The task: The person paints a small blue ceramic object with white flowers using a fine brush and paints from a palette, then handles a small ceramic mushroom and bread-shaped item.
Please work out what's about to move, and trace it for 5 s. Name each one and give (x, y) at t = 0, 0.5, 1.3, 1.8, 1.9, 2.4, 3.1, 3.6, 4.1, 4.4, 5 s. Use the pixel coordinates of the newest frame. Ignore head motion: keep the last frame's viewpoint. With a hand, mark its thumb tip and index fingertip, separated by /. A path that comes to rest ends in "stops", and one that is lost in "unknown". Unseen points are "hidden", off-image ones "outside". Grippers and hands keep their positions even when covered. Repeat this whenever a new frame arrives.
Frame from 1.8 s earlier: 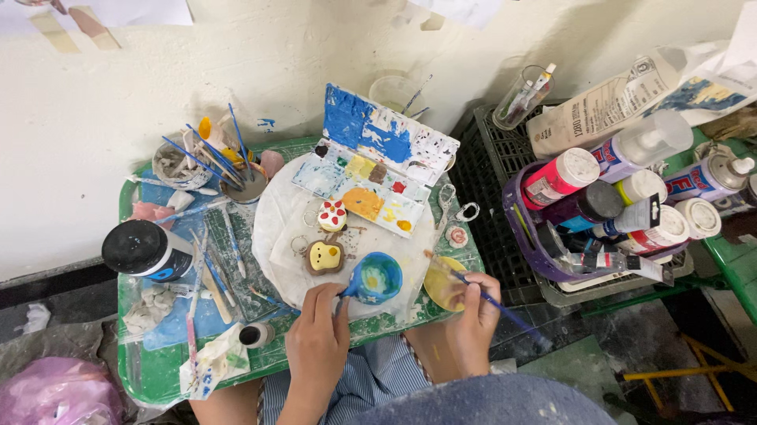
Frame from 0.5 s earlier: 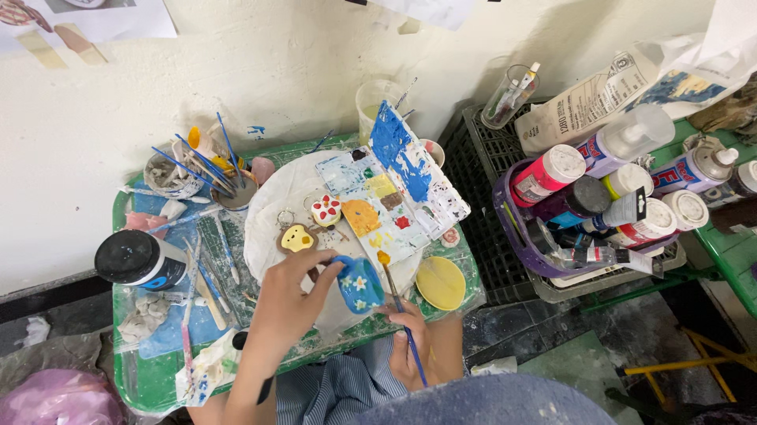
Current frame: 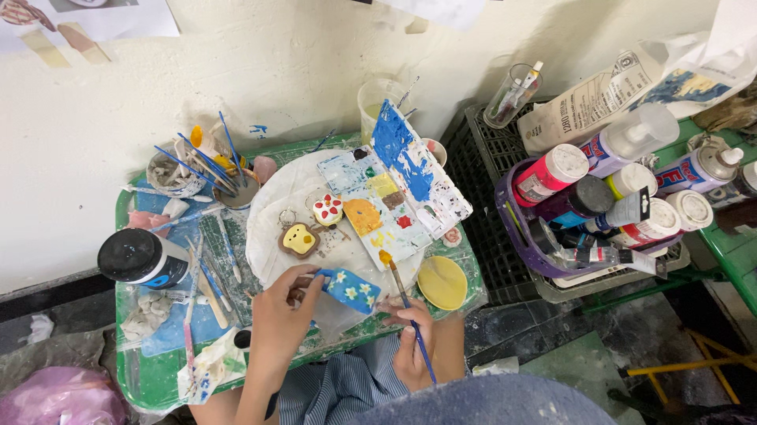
blue-handled paintbrush: (409, 316) (491, 294) (492, 278) (489, 263) (487, 263) (461, 296) (418, 299) (417, 291) (417, 302) (436, 305) (479, 280)
left hand: (321, 282)/(316, 272) (306, 286)/(301, 277) (311, 304)/(306, 274) (308, 305)/(308, 276) (305, 303)/(310, 275) (311, 299)/(314, 277) (318, 315)/(314, 287) (313, 320)/(311, 289) stops
right hand: (410, 325)/(403, 309) (468, 274)/(463, 270) (463, 254)/(463, 251) (473, 247)/(466, 249) (479, 249)/(468, 254) (459, 288)/(447, 289) (400, 290)/(394, 289) (399, 284)/(389, 284) (398, 295)/(386, 296) (418, 295)/(403, 299) (455, 265)/(449, 263)

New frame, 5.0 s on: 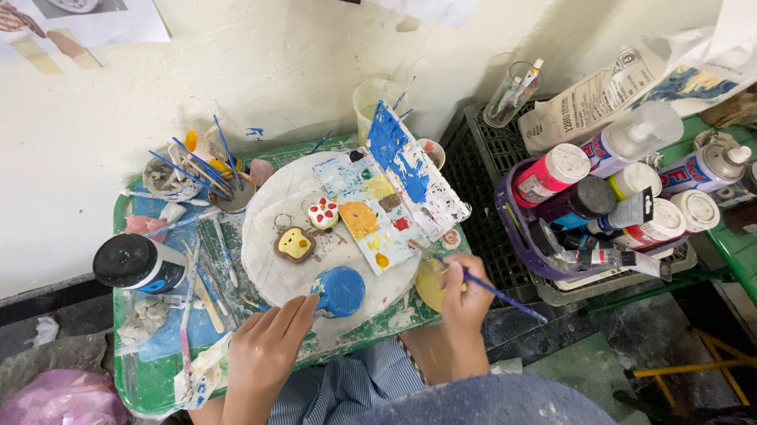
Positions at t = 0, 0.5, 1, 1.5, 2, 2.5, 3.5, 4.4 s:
blue-handled paintbrush: (478, 281) (484, 281) (436, 319) (429, 294) (476, 278) (487, 274) (437, 325) (432, 336)
right hand: (454, 265)/(448, 263) (463, 264)/(452, 270) (418, 306)/(406, 310) (410, 284)/(397, 286) (454, 255)/(453, 255) (475, 260)/(460, 266) (416, 304)/(408, 309) (412, 314)/(402, 317)

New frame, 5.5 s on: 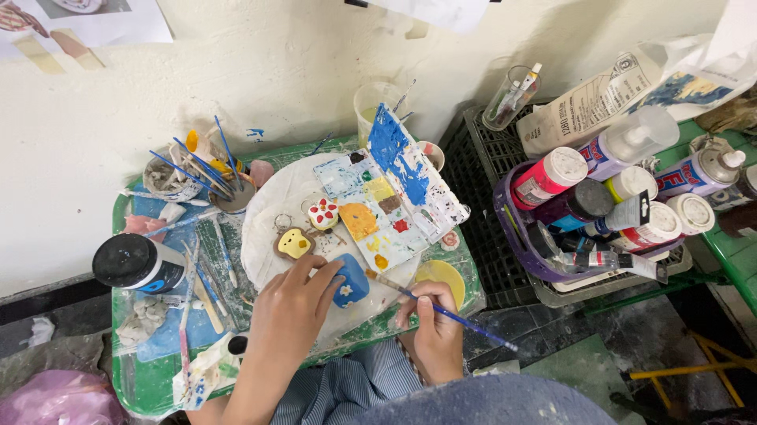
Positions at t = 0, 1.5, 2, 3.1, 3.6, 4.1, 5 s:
blue ceramic cup with white flowers: (349, 281) (323, 276) stops
blue-handled paintbrush: (441, 311) (478, 263) (458, 307) (505, 280) (483, 267) (472, 268) (474, 280)
left hand: (337, 286)/(335, 265) (323, 293)/(324, 267) (318, 278)/(316, 259) stops
right hand: (424, 296)/(415, 295) (460, 248)/(457, 254) (429, 284)/(426, 291) (483, 257)/(478, 259) (490, 254)/(472, 262) (446, 247)/(448, 246) (461, 259)/(448, 266)

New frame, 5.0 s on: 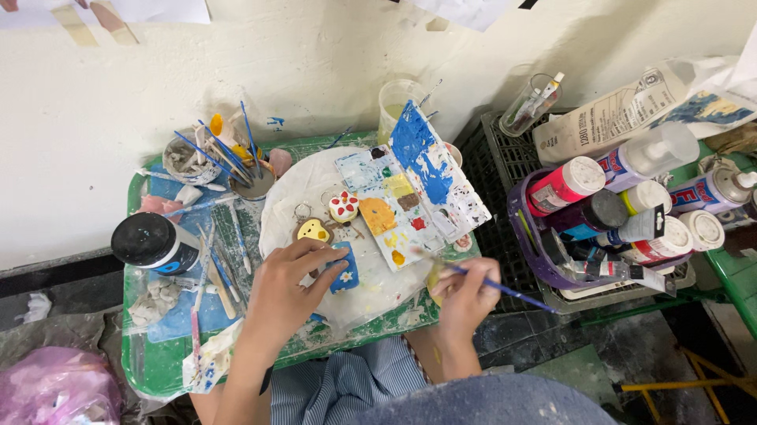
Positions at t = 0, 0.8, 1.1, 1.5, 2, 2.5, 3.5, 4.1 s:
blue-handled paintbrush: (491, 284) (416, 318) (406, 327) (399, 331) (388, 334) (396, 333) (491, 268) (481, 272)
right hand: (479, 263)/(465, 269) (391, 298)/(395, 294) (387, 311)/(388, 305) (377, 321)/(379, 309) (371, 328)/(368, 315) (378, 327)/(378, 314) (479, 242)/(464, 247) (486, 252)/(462, 259)

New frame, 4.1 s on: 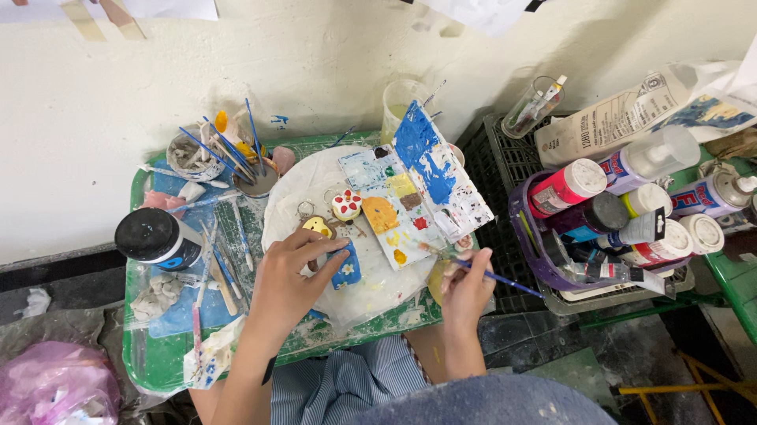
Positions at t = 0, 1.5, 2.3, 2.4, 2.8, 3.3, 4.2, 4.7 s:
blue-handled paintbrush: (483, 273) (412, 332) (421, 316) (428, 322) (467, 295) (445, 291) (492, 290) (470, 292)
left hand: (344, 261)/(345, 243) (344, 255)/(343, 237) (344, 254)/(342, 237) (343, 251)/(339, 236) (349, 246)/(340, 239) (344, 233)/(338, 230) (334, 230)/(327, 227) (332, 232)/(323, 227)
right hand: (489, 252)/(464, 259) (390, 316)/(387, 310) (400, 295)/(392, 288) (408, 298)/(395, 298) (445, 273)/(446, 269) (406, 286)/(404, 287) (438, 267)/(439, 269) (448, 268)/(444, 267)

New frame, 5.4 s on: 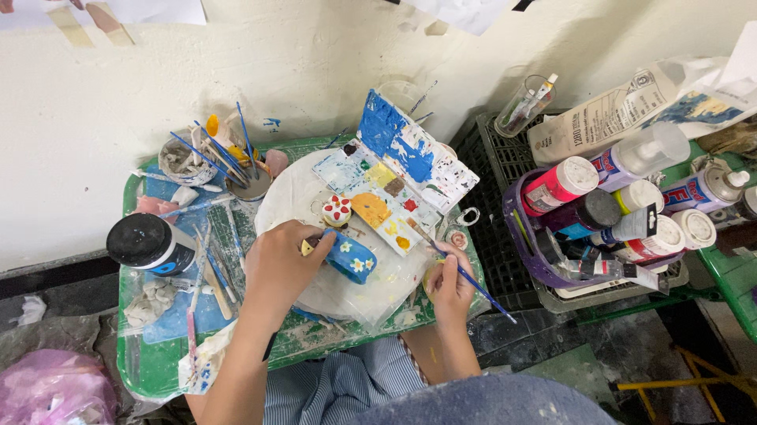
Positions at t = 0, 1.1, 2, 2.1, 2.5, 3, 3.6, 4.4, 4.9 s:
blue-handled paintbrush: (461, 270) (432, 312) (436, 301) (433, 302) (476, 283) (473, 260) (451, 241) (457, 297) (436, 320)
right hand: (449, 257)/(437, 250) (409, 303)/(401, 301) (408, 292)/(405, 289) (404, 292)/(402, 289) (458, 262)/(448, 257) (455, 246)/(452, 244) (433, 231)/(431, 225) (435, 287)/(426, 284) (412, 304)/(410, 301)

